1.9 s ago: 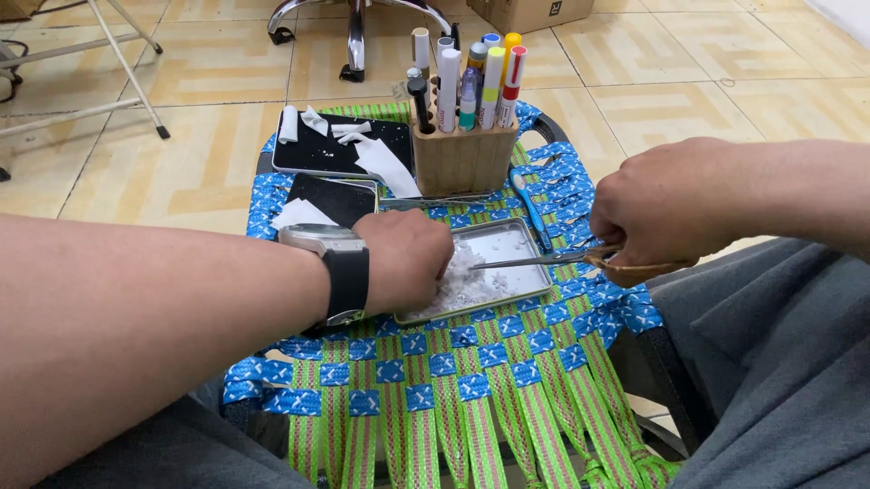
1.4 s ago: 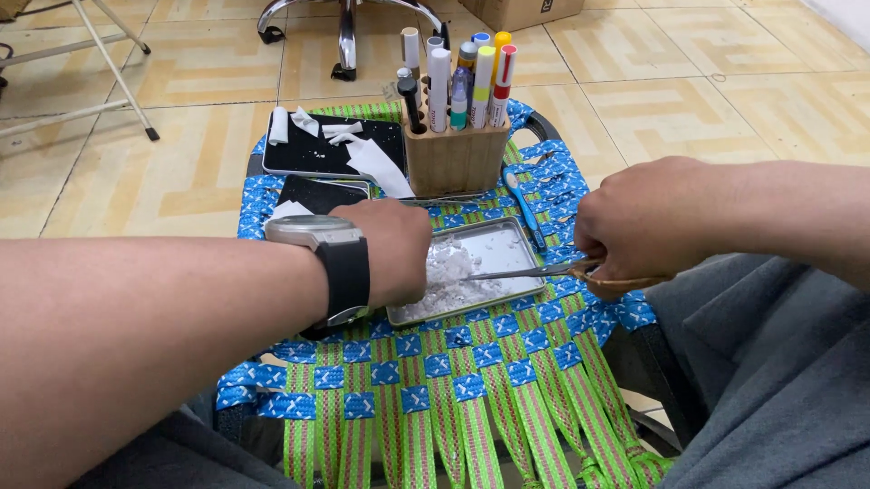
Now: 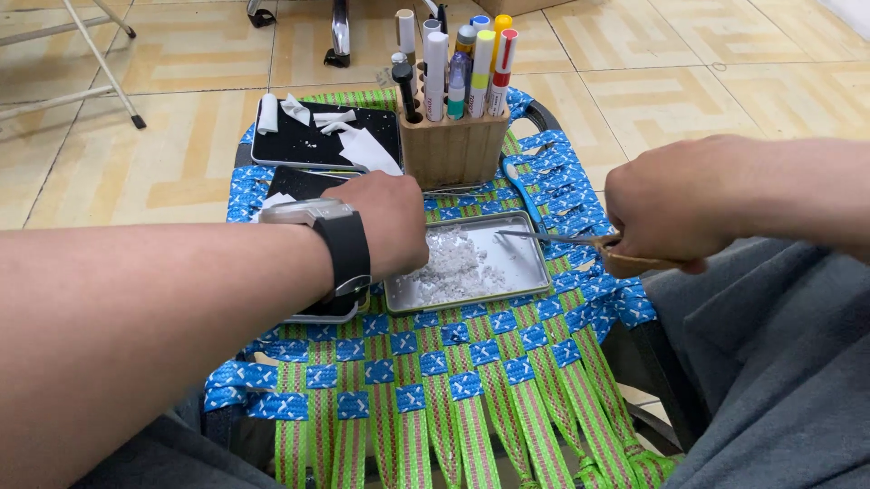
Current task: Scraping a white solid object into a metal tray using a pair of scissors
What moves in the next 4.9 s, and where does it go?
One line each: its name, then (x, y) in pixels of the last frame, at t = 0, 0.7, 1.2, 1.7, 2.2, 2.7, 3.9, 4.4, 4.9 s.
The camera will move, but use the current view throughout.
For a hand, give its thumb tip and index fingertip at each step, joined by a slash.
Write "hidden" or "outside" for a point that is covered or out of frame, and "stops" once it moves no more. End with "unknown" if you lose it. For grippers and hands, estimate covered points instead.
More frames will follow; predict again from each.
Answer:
gold-handled scissors: (594, 242) (545, 251) (550, 249) (566, 238) (562, 244) (558, 247) stops
left hand: (410, 245)/(399, 238) (423, 258)/(406, 256) (429, 262)/(408, 267) (409, 220)/(417, 228) (425, 253)/(425, 250) (423, 247)/(427, 259) (427, 236)/(430, 239) (425, 239)/(418, 248) (417, 231)/(418, 232)
right hand: (636, 259)/(679, 272) (564, 269)/(597, 266) (574, 272)/(612, 270) (586, 270)/(638, 267) (584, 277)/(635, 276) (579, 280)/(625, 278) (559, 273)/(609, 283) stops

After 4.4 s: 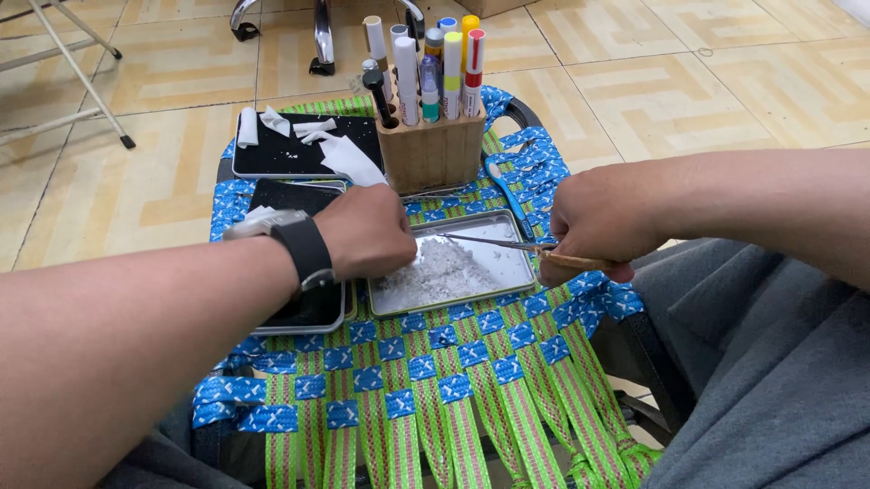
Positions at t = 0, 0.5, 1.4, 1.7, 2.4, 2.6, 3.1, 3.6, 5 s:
left hand: (410, 246)/(404, 255) (401, 238)/(403, 239) (390, 238)/(368, 239) (399, 253)/(379, 258) (388, 257)/(370, 257) (401, 262)/(396, 251) (399, 254)/(397, 248) (395, 243)/(396, 232) (392, 233)/(394, 254)

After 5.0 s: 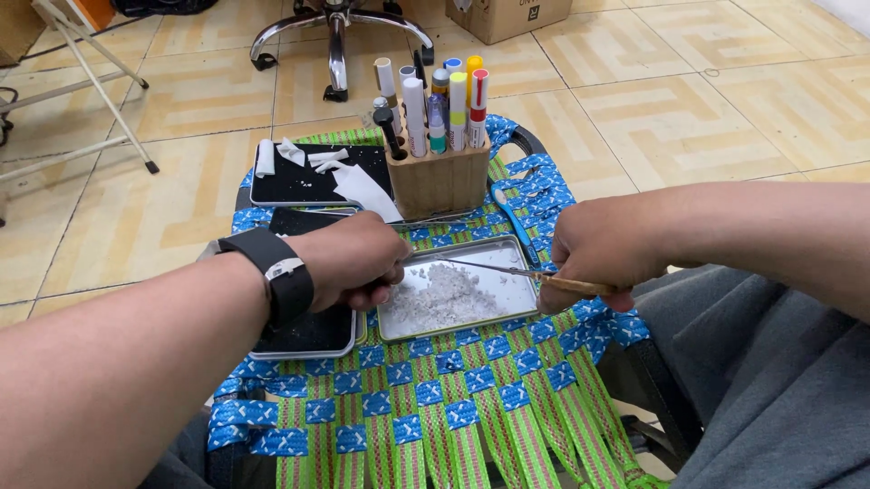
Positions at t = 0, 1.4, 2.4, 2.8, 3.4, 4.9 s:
gold-handled scissors: (537, 276) (562, 268) (572, 281) (569, 284) (568, 268) (487, 340)
clump of white shreds: (442, 296) (445, 294) (447, 291) (452, 293) (448, 296) (460, 283)
left hand: (402, 259)/(405, 279) (411, 292)/(418, 296) (433, 318)/(407, 278) (437, 325)/(407, 285) (403, 293)/(396, 268) (463, 285)/(446, 294)
right hand: (542, 307)/(590, 305) (604, 290)/(637, 287) (626, 296)/(649, 287) (633, 282)/(651, 279) (608, 281)/(643, 279) (461, 286)/(505, 394)

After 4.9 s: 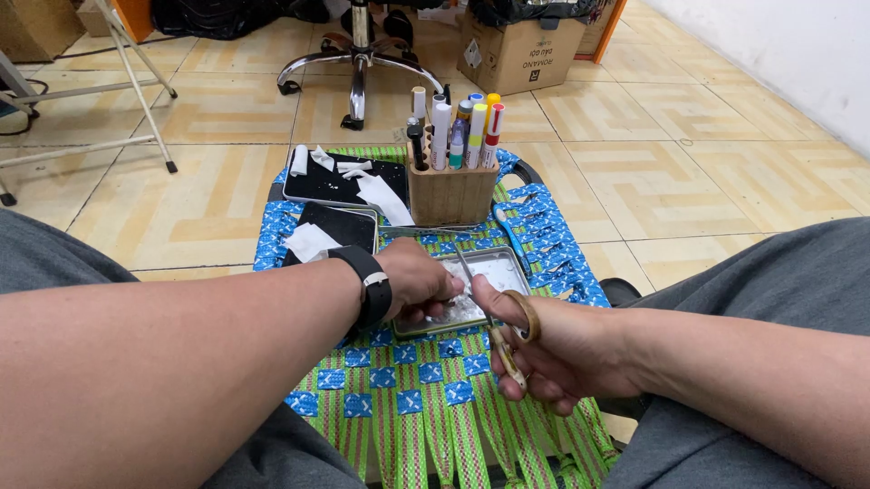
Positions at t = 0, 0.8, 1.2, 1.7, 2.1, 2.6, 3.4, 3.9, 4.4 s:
right hand: (473, 275)/(502, 372) (463, 292)/(505, 374) (463, 312)/(512, 374) (466, 281)/(497, 379) (465, 287)/(493, 372) (461, 280)/(495, 370) (462, 285)/(507, 362) (462, 286)/(507, 360) (470, 270)/(484, 371)

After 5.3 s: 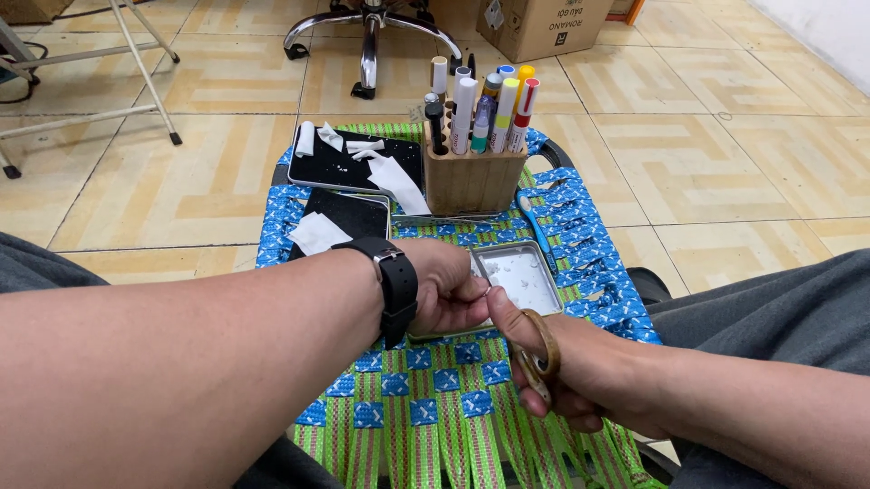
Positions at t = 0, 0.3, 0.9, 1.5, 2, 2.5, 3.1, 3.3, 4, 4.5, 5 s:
gold-handled scissors: (510, 337) (510, 330) (508, 332) (509, 330) (524, 322) (587, 309) (602, 315) (609, 300) (608, 270) (595, 319) (616, 298)
clump of white shreds: (483, 287) (483, 287) (481, 284) (484, 290) (493, 323) stops
left hand: (480, 295)/(490, 290) (475, 288)/(486, 283) (476, 289)/(486, 288) (478, 284)/(486, 287) (461, 277)/(475, 276) (466, 247)/(481, 255) (473, 304)/(468, 280) (465, 346)/(523, 243) (448, 343)/(492, 270) (507, 304)/(505, 298) (486, 293)/(480, 293)
right hand: (489, 282)/(529, 389) (494, 275)/(512, 374) (486, 280)/(528, 389) (483, 294)/(522, 376) (505, 271)/(537, 375) (553, 338)/(653, 351) (593, 361)/(674, 344) (572, 289)/(671, 334) (603, 232)/(653, 301) (569, 339)/(652, 363) (583, 318)/(677, 339)

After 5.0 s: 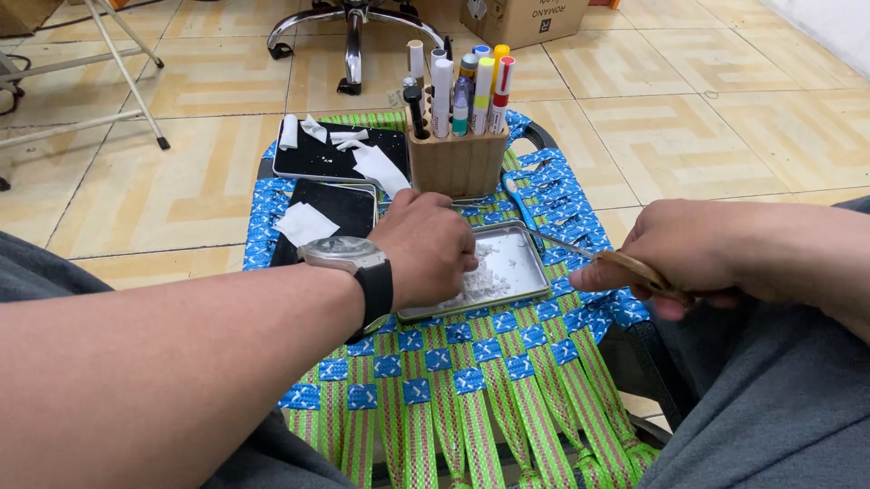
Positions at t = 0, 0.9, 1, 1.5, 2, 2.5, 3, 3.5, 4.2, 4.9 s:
gold-handled scissors: (595, 258) (565, 270) (573, 267) (557, 264) (548, 286) (546, 267) (575, 270) (589, 271) (585, 269) (567, 263)
clump of white shreds: (477, 278) (460, 273) (459, 272) (463, 265) (463, 265) (465, 263) (458, 263) stops
left hand: (471, 266)/(467, 267) (426, 295)/(403, 300) (424, 300)/(405, 306) (440, 283)/(427, 273) (445, 279)/(429, 287) (440, 253)/(449, 264) (405, 259)/(401, 246) (406, 269)/(400, 238) (400, 285)/(404, 261) (426, 251)/(429, 251)
right hand: (564, 280)/(655, 292) (543, 300)/(632, 319) (554, 298)/(634, 316) (543, 293)/(615, 307) (531, 318)/(606, 324) (531, 299)/(597, 306) (574, 309)/(643, 302) (607, 312)/(663, 291) (604, 307)/(657, 286) (574, 298)/(617, 289)

